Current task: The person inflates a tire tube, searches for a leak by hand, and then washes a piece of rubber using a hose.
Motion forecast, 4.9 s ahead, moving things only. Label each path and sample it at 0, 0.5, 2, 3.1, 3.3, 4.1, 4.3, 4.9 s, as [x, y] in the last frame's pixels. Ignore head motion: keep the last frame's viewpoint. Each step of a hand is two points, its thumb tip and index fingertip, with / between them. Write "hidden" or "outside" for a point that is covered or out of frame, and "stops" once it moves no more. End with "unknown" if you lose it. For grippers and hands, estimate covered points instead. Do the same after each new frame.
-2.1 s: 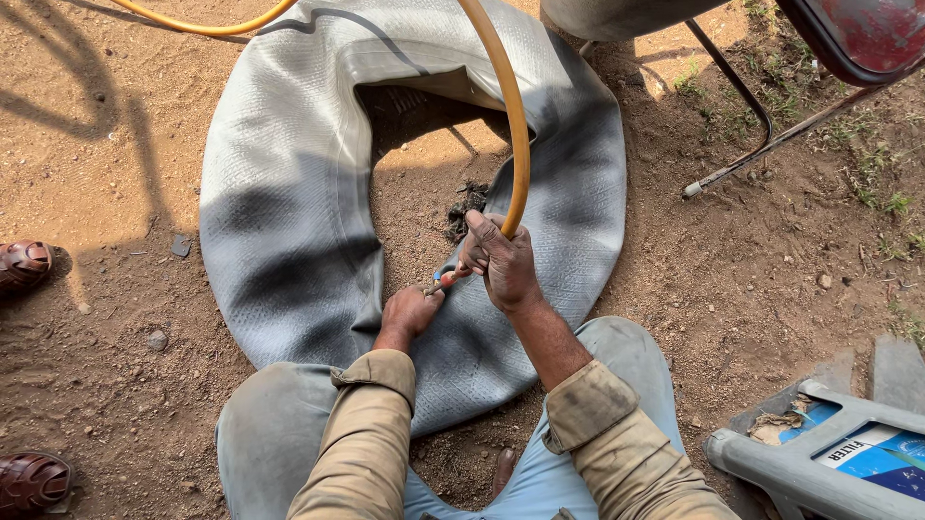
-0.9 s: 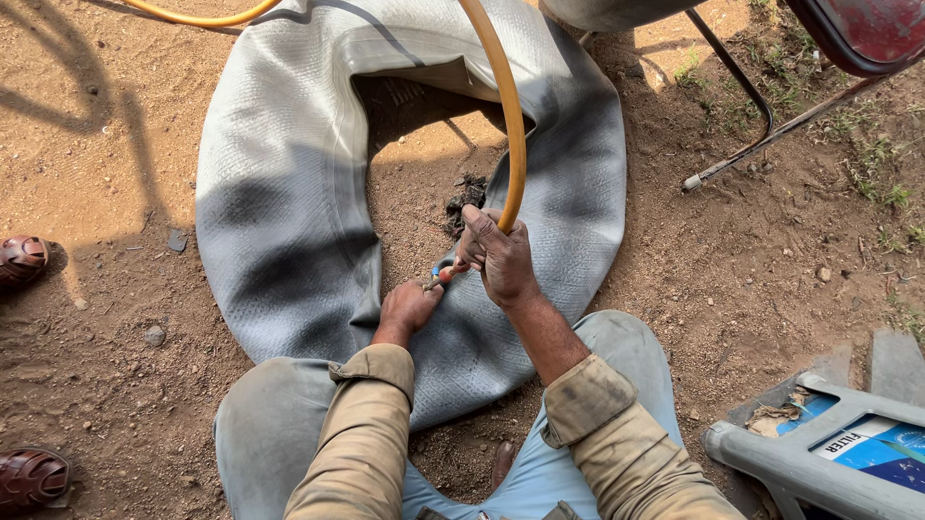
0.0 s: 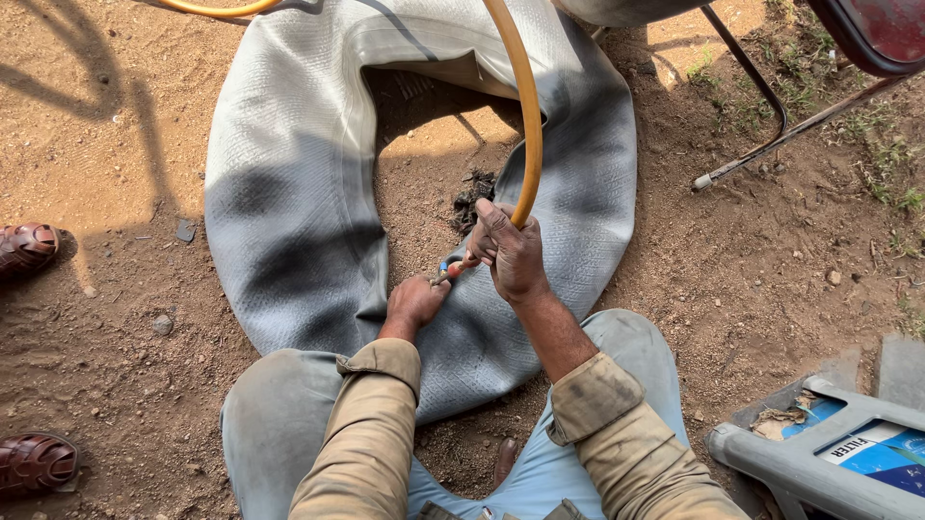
yellow air hose: [530, 116] [531, 116] [534, 118] [532, 116] [533, 117] [529, 118] [516, 116] [497, 90]
right hand: [486, 202]/[493, 241] [488, 202]/[494, 240] [490, 201]/[495, 239] [487, 200]/[495, 237] [488, 201]/[496, 236] [486, 201]/[494, 238] [461, 217]/[466, 247] [439, 241]/[451, 272]

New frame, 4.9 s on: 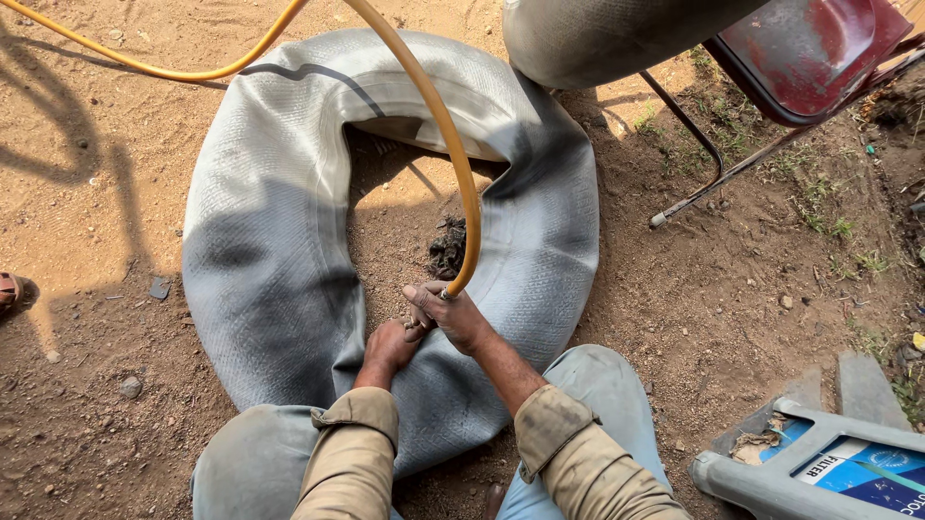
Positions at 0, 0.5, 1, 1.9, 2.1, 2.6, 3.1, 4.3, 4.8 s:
yellow air hose: [454, 147] [434, 149] [447, 162] [401, 191] [418, 186] [415, 179] [406, 185] [437, 155] [468, 157]
dark dirty rag: [447, 248] [447, 248] [447, 248] [456, 230] [513, 162] [578, 203] [576, 277] [438, 279] [450, 281]
left hand: [429, 322]/[415, 332] [422, 329]/[415, 332] [413, 325]/[406, 332] [413, 308]/[408, 319] [414, 312]/[410, 321] [415, 308]/[408, 319] [414, 312]/[408, 322] [423, 326]/[414, 329] [414, 332]/[408, 328]
right hand: [409, 287]/[421, 315] [406, 290]/[418, 317] [405, 288]/[415, 315] [451, 258]/[452, 236] [572, 183]/[567, 173] [592, 233]/[587, 218] [610, 225]/[590, 227] [426, 306]/[430, 289] [428, 294]/[435, 291]

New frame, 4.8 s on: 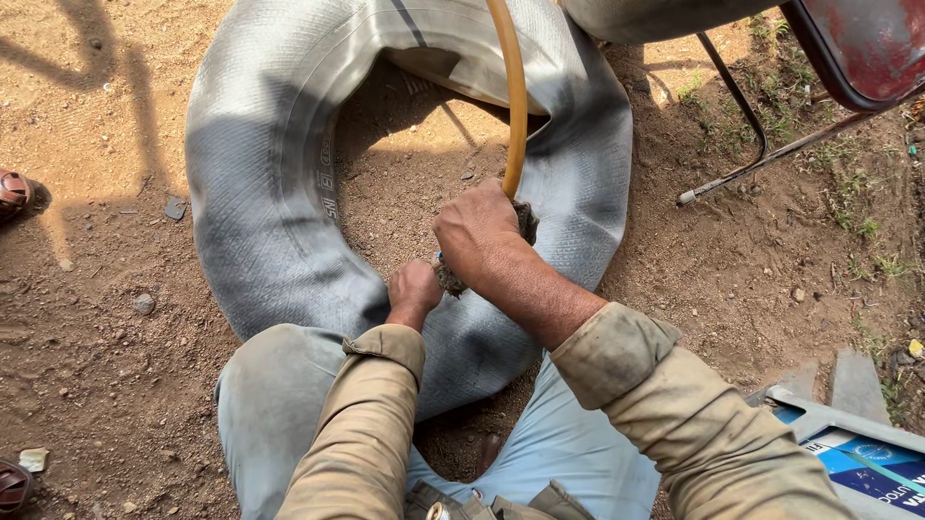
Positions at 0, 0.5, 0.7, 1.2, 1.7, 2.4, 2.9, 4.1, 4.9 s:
yellow air hose: [517, 101] [514, 91] [502, 78] [500, 65] [499, 61] [496, 48] [514, 65] [493, 88] [490, 86]
dark dirty rag: [520, 224] [520, 221] [516, 220] [514, 217] [516, 220] [515, 216] [513, 209] [501, 205] [501, 206]
right hand: [461, 243]/[468, 240] [464, 247]/[468, 233] [459, 246]/[462, 229] [456, 243]/[461, 230] [463, 243]/[465, 227] [464, 249]/[467, 225] [463, 236]/[468, 218] [448, 223]/[454, 212] [453, 237]/[459, 217]

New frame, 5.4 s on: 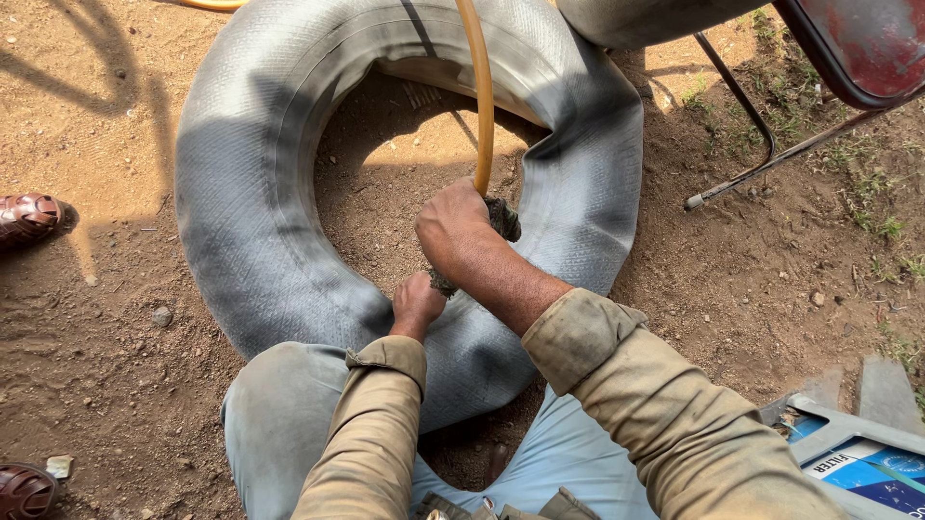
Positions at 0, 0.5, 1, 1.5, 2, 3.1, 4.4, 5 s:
yellow air hose: [484, 98] [486, 101] [483, 101] [479, 102] [476, 102] [471, 105] [463, 108] [459, 131]

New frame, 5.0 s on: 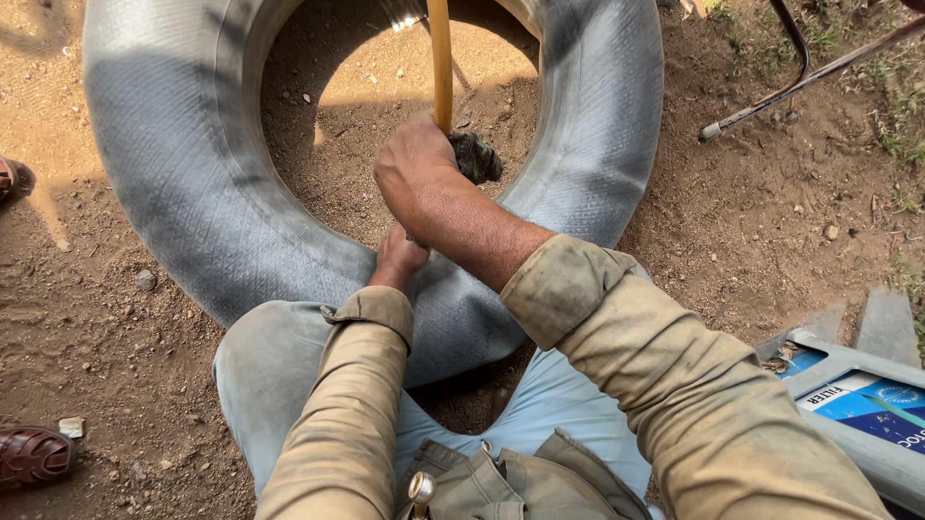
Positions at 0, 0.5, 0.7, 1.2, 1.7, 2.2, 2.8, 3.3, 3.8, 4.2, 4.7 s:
yellow air hose: [441, 65] [431, 71] [432, 70] [427, 67] [442, 54] [453, 42] [453, 24] [432, 22] outside [460, 3] hidden
dark dirty rag: [474, 157] [471, 161] [472, 159] [470, 161] [478, 142] [481, 138] [485, 152] [375, 185] [417, 87] [441, 88] [449, 93]
right hand: [423, 209]/[425, 176] [418, 201]/[415, 173] [420, 200]/[417, 168] [421, 197]/[416, 171] [432, 180]/[427, 150] [434, 177]/[436, 148] [435, 185]/[438, 159] [379, 176]/[387, 161] [434, 87]/[424, 67] [420, 87]/[426, 84] [433, 91]/[438, 85]

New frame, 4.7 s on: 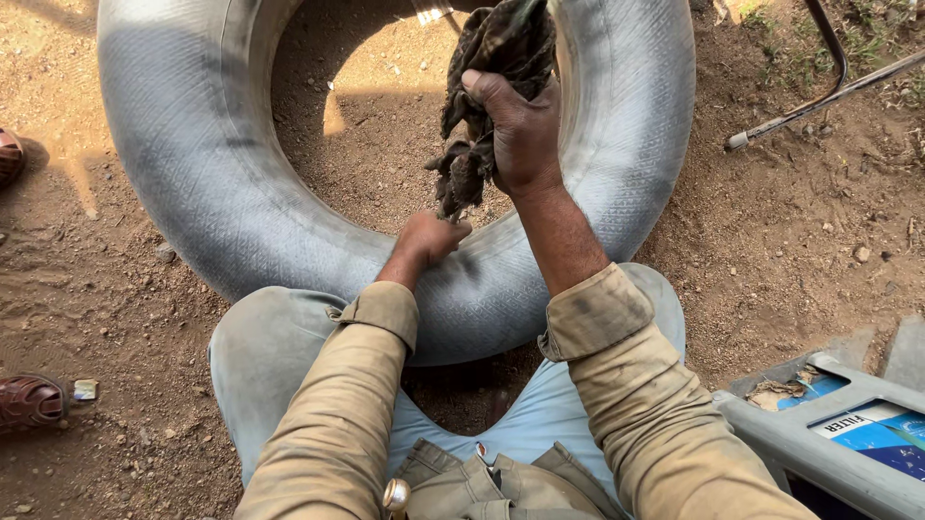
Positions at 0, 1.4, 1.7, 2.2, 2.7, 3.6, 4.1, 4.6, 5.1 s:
dark dirty rag: [491, 79] [499, 76] [502, 77] [495, 74] [479, 66] [479, 62] [480, 57] [464, 56] [473, 49]
left hand: [471, 228]/[454, 234] [472, 226]/[466, 234] [468, 221]/[461, 227] [469, 206]/[469, 211] [469, 208]/[469, 213] [468, 208]/[468, 213] [464, 210]/[463, 214] stops
right hand: [474, 77]/[480, 71] [476, 77]/[484, 70] [478, 81]/[485, 65] [469, 80]/[473, 68] [455, 70]/[458, 66] [457, 67]/[460, 66] [457, 65]/[460, 60] [430, 67]/[436, 64] [445, 51]/[450, 50]

